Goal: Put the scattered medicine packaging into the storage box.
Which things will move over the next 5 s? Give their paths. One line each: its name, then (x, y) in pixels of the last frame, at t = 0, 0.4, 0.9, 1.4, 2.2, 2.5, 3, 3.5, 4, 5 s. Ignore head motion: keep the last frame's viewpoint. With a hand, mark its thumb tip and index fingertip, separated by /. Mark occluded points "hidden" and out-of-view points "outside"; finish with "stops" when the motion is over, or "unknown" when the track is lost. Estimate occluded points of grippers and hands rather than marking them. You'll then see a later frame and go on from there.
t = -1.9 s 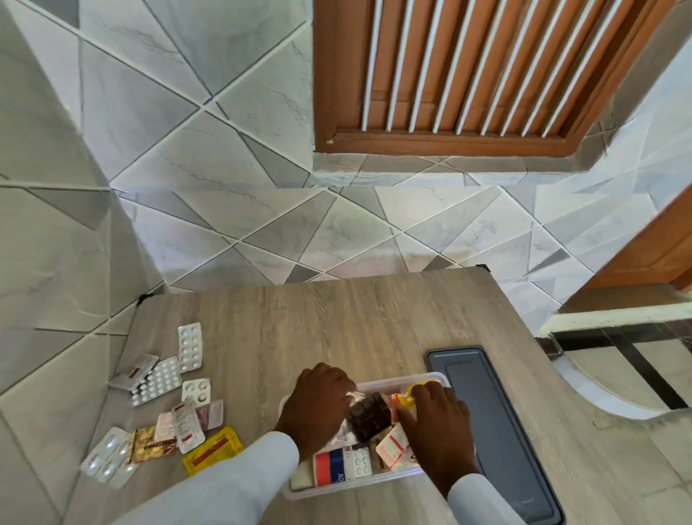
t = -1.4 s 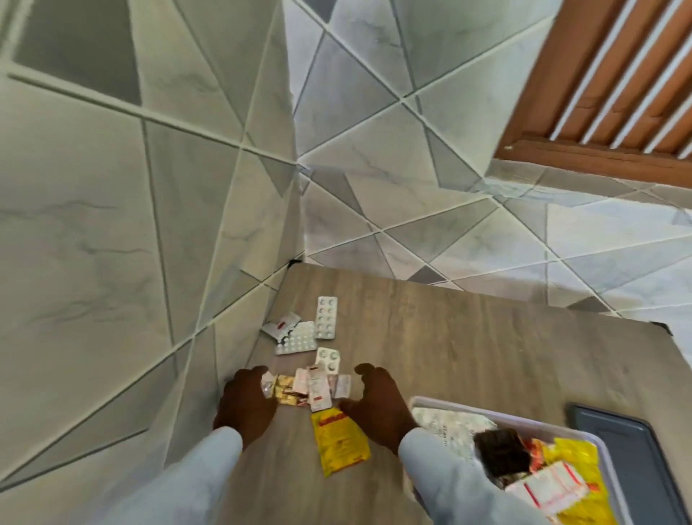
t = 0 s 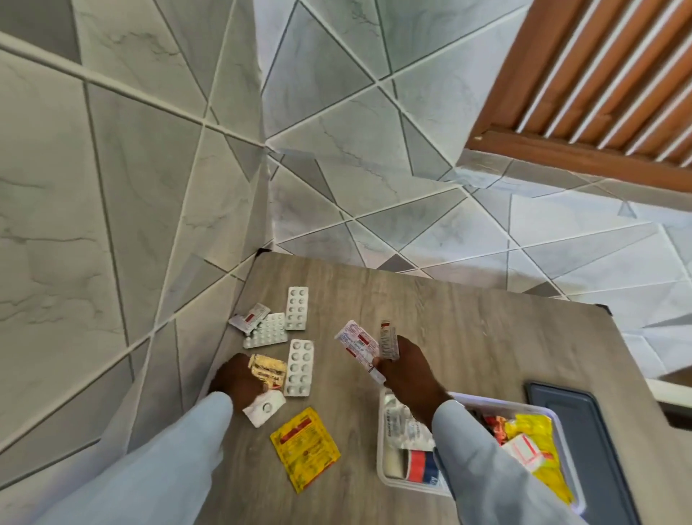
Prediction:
gold strip and white large-pill blister bunch: (265, 388) (317, 368) (442, 470) (440, 475) (431, 451) (428, 456) (410, 437) stops
pink and grey medicine strip bunch: (365, 346) (480, 409) (474, 440) (499, 425) (464, 428) (432, 416) (419, 401) stops
white ten-pill blister pack: (299, 367) (299, 367) (299, 367) (299, 367) (299, 367) (299, 367) (299, 367) (299, 367) (304, 357) (285, 321)
small-pill blister and silver-red strip bunch: (259, 326) (259, 326) (259, 326) (259, 326) (259, 326) (259, 326) (259, 326) (259, 326) (273, 325) (302, 418)
left hand: (265, 389)/(252, 372) (306, 364)/(315, 344) (416, 430)/(438, 405) (397, 475)/(462, 470) (432, 463)/(413, 426) (418, 438)/(417, 418) (409, 410)/(393, 401) (263, 353)/(250, 329) (275, 333)/(268, 308) (302, 421)/(299, 399)
right hand: (374, 360)/(375, 355) (498, 422)/(493, 421) (501, 439)/(482, 426) (522, 428)/(520, 433) (490, 429)/(483, 426) (463, 409)/(451, 399) (434, 430)/(433, 416) (301, 369)/(327, 347) (296, 369)/(313, 352) (284, 313)/(309, 299)

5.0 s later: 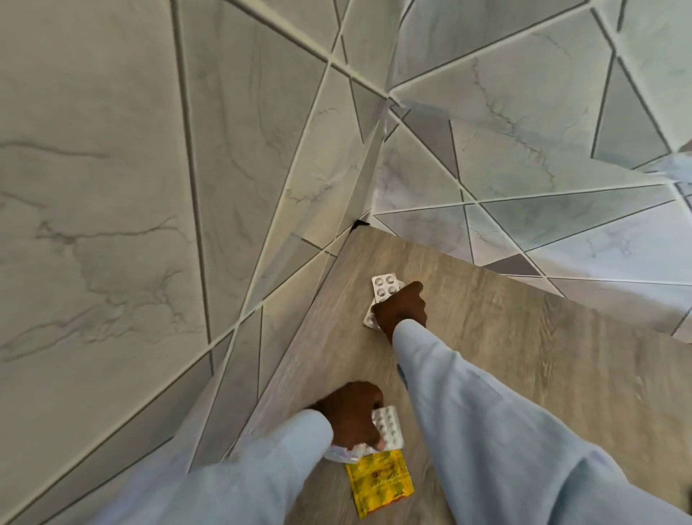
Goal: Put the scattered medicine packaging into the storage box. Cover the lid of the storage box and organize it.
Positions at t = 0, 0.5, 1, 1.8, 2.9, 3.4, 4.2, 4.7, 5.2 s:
yellow medicine sachet: (379, 481) (384, 501) (417, 442) outside (585, 509) stops
white ten-pill blister pack: (373, 314) (373, 343) (484, 411) outside outside outside outside stops
white ten-pill blister pack: (386, 289) (360, 313) (498, 364) outside outside outside outside stops
small-pill blister and silver-red strip bunch: (376, 435) (377, 454) (387, 415) outside outside outside hidden hidden outside
left hand: (377, 441)/(376, 410) (377, 466)/(375, 414) (402, 417)/(404, 405) outside/(627, 502) outside outside outside outside outside/(688, 518)
right hand: (374, 305)/(405, 294) (368, 328)/(385, 320) (509, 398)/(499, 389) outside outside outside outside outside outside

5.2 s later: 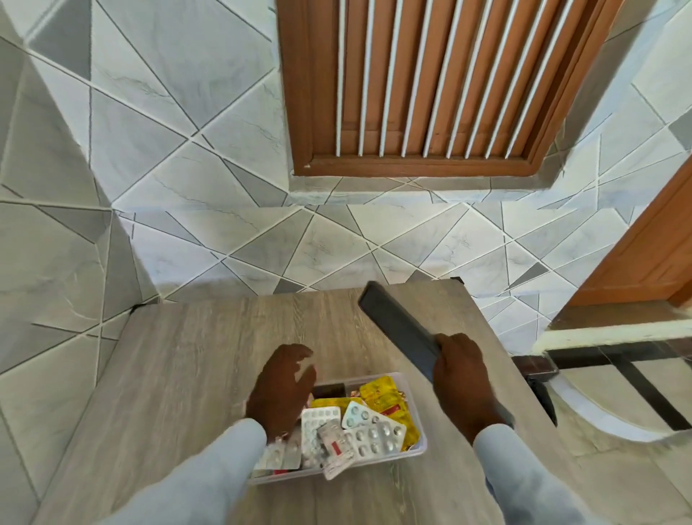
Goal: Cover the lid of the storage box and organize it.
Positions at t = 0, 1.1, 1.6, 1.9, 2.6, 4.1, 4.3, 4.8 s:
dark grey box lid: (427, 349) (326, 423) stops
left hand: (313, 365)/(313, 355) (255, 448)/(247, 423) (259, 436)/(239, 407) (262, 439)/(240, 404) (326, 429)/(315, 386) (378, 405)/(377, 369) (388, 401)/(387, 368) (375, 401)/(375, 367)
right hand: (443, 353)/(433, 340) (357, 482)/(353, 439) (354, 473)/(356, 439) (351, 477)/(355, 440) (399, 400)/(405, 374) (389, 390)/(403, 366) (392, 390)/(403, 365) (380, 400)/(384, 374)

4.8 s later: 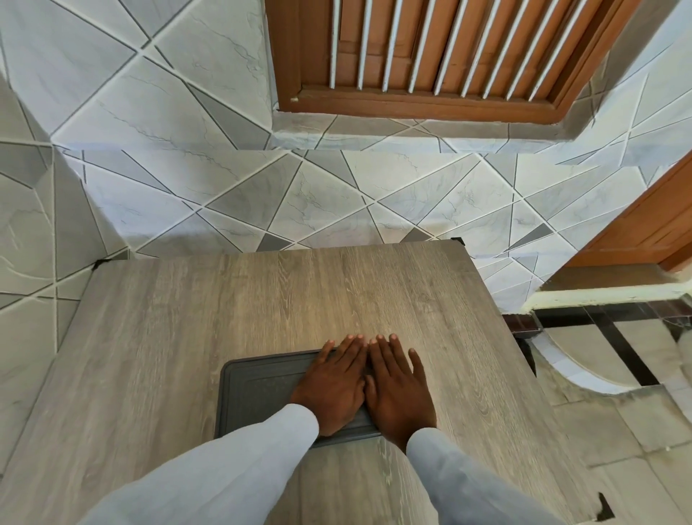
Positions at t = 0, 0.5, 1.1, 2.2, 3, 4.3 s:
dark grey box lid: (314, 394) (313, 395) (311, 388) (314, 386) (317, 383) (296, 354)
left hand: (366, 377)/(366, 340) (332, 376)/(322, 334) (270, 386)/(246, 354) (222, 372)/(209, 391) (238, 342)/(214, 359) (240, 401)/(226, 378)
right hand: (371, 375)/(376, 346) (362, 374)/(374, 341) (354, 375)/(375, 339) (408, 359)/(407, 387) (396, 337)/(402, 367) (369, 373)/(376, 361)

